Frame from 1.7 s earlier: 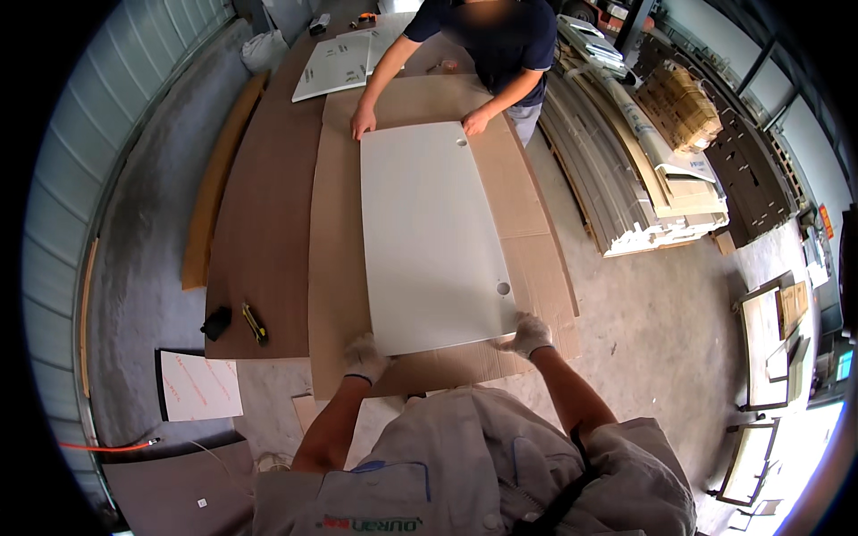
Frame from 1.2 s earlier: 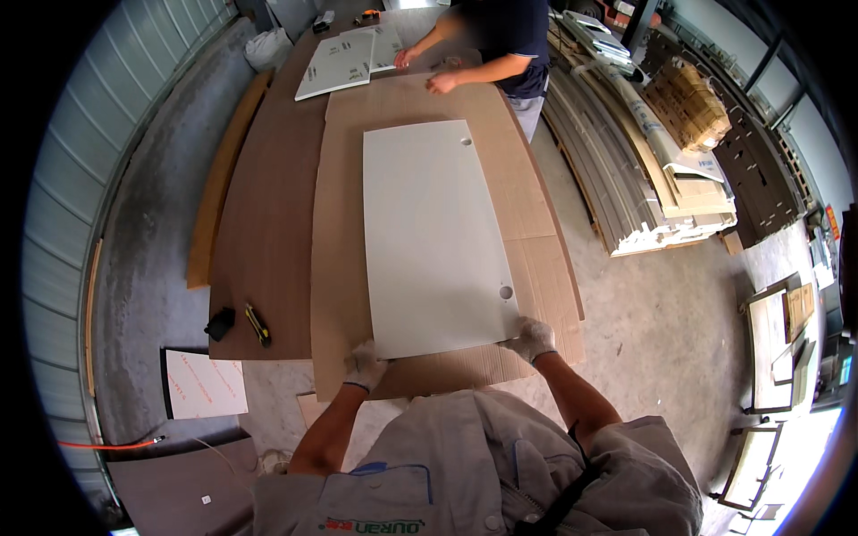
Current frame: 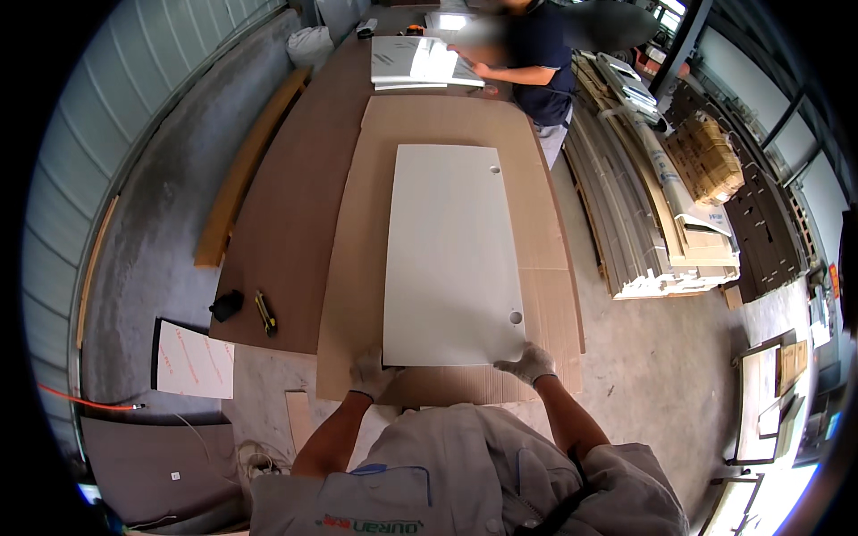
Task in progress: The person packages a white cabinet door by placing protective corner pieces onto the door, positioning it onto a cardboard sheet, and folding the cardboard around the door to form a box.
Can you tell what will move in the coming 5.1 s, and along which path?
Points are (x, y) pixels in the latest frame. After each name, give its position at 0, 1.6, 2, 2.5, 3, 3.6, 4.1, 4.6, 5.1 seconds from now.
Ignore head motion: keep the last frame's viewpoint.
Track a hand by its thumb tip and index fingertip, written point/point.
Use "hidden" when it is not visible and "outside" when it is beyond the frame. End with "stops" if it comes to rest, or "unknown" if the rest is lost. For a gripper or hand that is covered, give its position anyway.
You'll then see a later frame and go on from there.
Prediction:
white cabinet door: (453, 251) (450, 355) stops
black plastic corner protector: hidden hidden hidden (328, 348) (328, 352) (328, 358) (325, 366) (320, 361) (314, 356)
left hand: (399, 365)/(385, 354) (247, 295)/(239, 289) (248, 291)/(248, 284) (330, 348)/(330, 335) (325, 336)/(337, 345) (331, 339)/(339, 355) (329, 354)/(338, 365) (319, 344)/(329, 358) (311, 334)/(324, 348)
right hand: (497, 367)/(517, 348) (468, 359)/(484, 349) (404, 373)/(425, 359) (320, 361)/(335, 338) (332, 363)/(341, 341) (326, 372)/(329, 356) (327, 376)/(333, 355) (321, 371)/(323, 354) (318, 361)/(331, 344)

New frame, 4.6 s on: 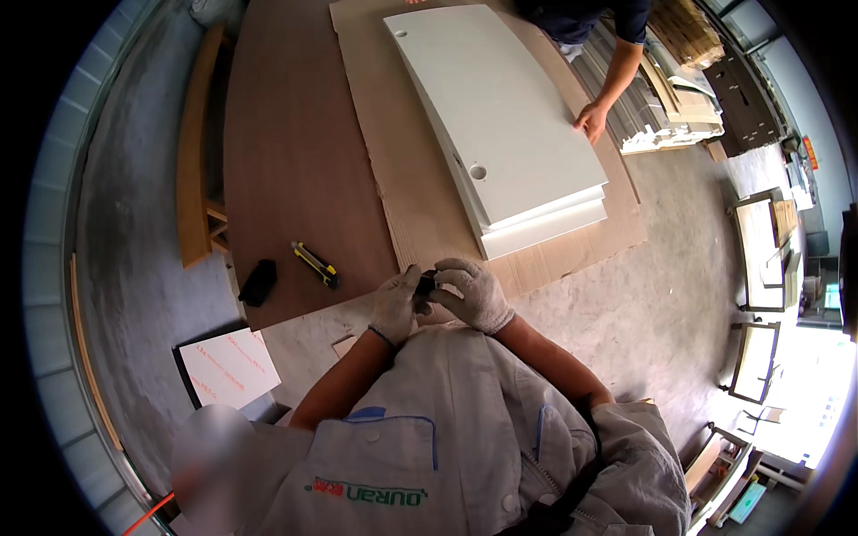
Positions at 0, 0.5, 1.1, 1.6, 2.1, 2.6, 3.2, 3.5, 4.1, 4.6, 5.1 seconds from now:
white cabinet door: (499, 110) (499, 110) (499, 110) (499, 110) (499, 110) (499, 110) (499, 110) (499, 110) (520, 131) (509, 131) (509, 131)
black plastic corner protector: (426, 285) (413, 284) (427, 291) (465, 283) (484, 270) (481, 269) (481, 265) stops
black plastic corner protector: hidden hidden hidden (378, 257) (365, 251) (353, 245) (353, 245) (353, 245) (353, 245) (353, 244) (458, 267)
left hand: (414, 267)/(429, 278) (398, 261)/(417, 270) (414, 291)/(422, 288) (373, 264)/(371, 261) (381, 254)/(377, 243) (476, 273)/(470, 263) (475, 266)/(467, 260) (492, 265)/(480, 260) (494, 264)/(477, 265) (376, 245)/(364, 246) (475, 273)/(472, 259)
right hand: (436, 296)/(437, 274) (427, 287)/(433, 259) (442, 297)/(432, 276) (469, 299)/(479, 275) (474, 284)/(488, 269) (484, 278)/(493, 269) (488, 265)/(495, 265) (561, 242)/(563, 243) (585, 200)/(601, 201) (576, 204)/(602, 192) (473, 263)/(467, 247)

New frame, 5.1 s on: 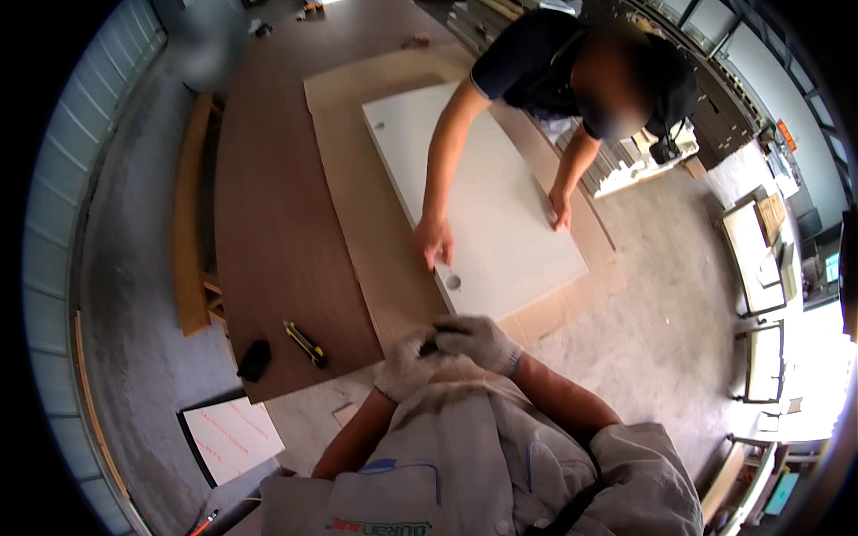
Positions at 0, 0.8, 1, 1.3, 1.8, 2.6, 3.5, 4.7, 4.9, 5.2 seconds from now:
black plastic corner protector: (429, 346) (592, 268) (603, 284) (592, 278) (577, 271) (568, 285) hidden hidden hidden hidden
black plastic corner protector: hidden (482, 286) (401, 312) (373, 316) (377, 319) (377, 319) (368, 319) (457, 329) (459, 334) (462, 326)
left hand: (446, 350)/(443, 337) (456, 306)/(459, 309) (386, 323)/(390, 323) (352, 327)/(341, 331) (435, 323)/(428, 323) (439, 324)/(433, 332) (346, 330)/(337, 335) (470, 334)/(457, 326) (471, 332)/(459, 324) (422, 340)/(412, 334)
right hand: (442, 342)/(438, 326) (597, 269)/(581, 266) (613, 280)/(599, 276) (591, 277)/(586, 272) (576, 280)/(578, 270) (562, 287)/(557, 282) (592, 274)/(592, 264) (475, 329)/(466, 321) (476, 329)/(461, 321) (475, 336)/(455, 314)

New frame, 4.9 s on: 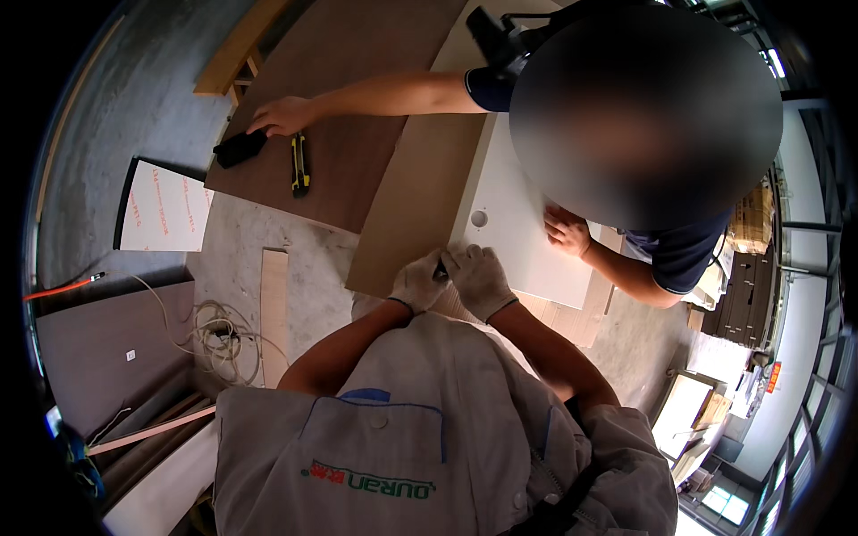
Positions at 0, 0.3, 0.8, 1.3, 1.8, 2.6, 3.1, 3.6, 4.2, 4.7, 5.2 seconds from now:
black plastic corner protector: hidden hidden hidden (226, 169) (456, 260) (573, 305) (567, 308) (581, 317) (573, 308) (565, 297) (563, 297)
left hand: (449, 274)/(445, 259) (403, 246)/(397, 234) (230, 160)/(220, 140) (229, 174)/(220, 168) (430, 255)/(441, 238) (444, 263)/(432, 253) (442, 263)/(430, 253) (529, 332)/(548, 299) (527, 323)/(545, 299) (529, 325)/(544, 306) (425, 260)/(410, 246)
right hand: (458, 275)/(451, 258) (451, 281)/(451, 248) (465, 288)/(492, 259) (455, 283)/(476, 258) (448, 282)/(473, 238) (565, 310)/(582, 292) (562, 310)/(579, 296) (573, 320)/(592, 312) (568, 310)/(583, 300) (549, 310)/(579, 286) (568, 297)/(564, 289)

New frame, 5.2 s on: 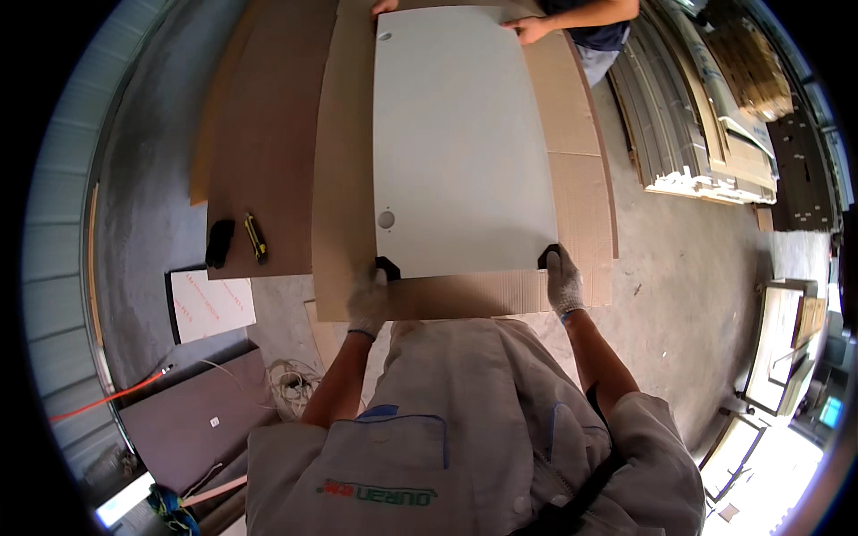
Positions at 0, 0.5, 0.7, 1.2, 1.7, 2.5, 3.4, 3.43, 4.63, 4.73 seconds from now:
yellow and black utility knife: (256, 237) (256, 237) (256, 237) (256, 232) (322, 283) (310, 233) (345, 99) (352, 91) (389, 52) (377, 68)
left hand: (377, 272)/(364, 263) (393, 265)/(396, 262) (393, 269)/(400, 265) (284, 243)/(274, 238) (335, 318)/(336, 287) (314, 278)/(331, 265) (313, 191)/(309, 175) (316, 197)/(311, 179) stops
right hand: (551, 255)/(551, 246) (559, 249)/(552, 256) (563, 247)/(556, 256) (370, 256)/(373, 239) (333, 298)/(338, 282) (330, 245)/(336, 255) (353, 117)/(367, 107) (360, 105)/(374, 99) (401, 57)/(412, 55) (390, 80)/(399, 75)

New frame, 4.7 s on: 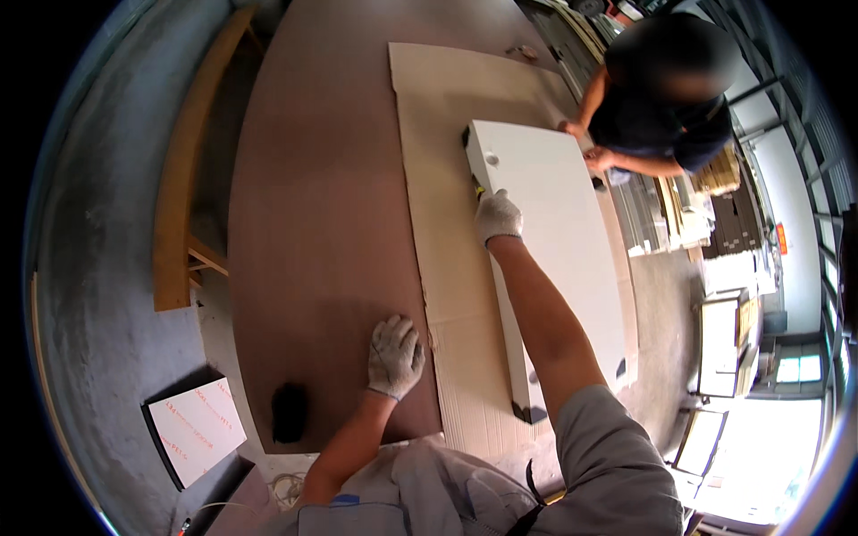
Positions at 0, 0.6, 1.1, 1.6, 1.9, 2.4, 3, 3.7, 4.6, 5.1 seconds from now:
brown cardboard sheet: (520, 252) (520, 252) (514, 270) (529, 272) (515, 261) (488, 273) (484, 267) (510, 258) stops
yellow and black utility knife: (480, 194) (514, 458) (537, 487) (563, 469) (593, 439) (612, 366) (630, 338) (463, 413) (360, 359) (355, 364)
left hand: (420, 348)/(415, 334) (430, 389)/(428, 378) (480, 420)/(470, 414) (550, 410)/(536, 407) (524, 352)/(518, 338) (470, 351)/(474, 333) (397, 389)/(393, 375) (482, 411)/(485, 408) (401, 375)/(387, 374) (282, 416)/(278, 415)
right hand: (485, 208)/(488, 200) (516, 481)/(521, 474) (542, 506)/(544, 497) (570, 492)/(568, 481) (605, 448)/(598, 445) (625, 369)/(619, 369) (642, 339)/(637, 339) (569, 432)/(559, 417) (632, 357)/(633, 349) (632, 373)/(633, 378)

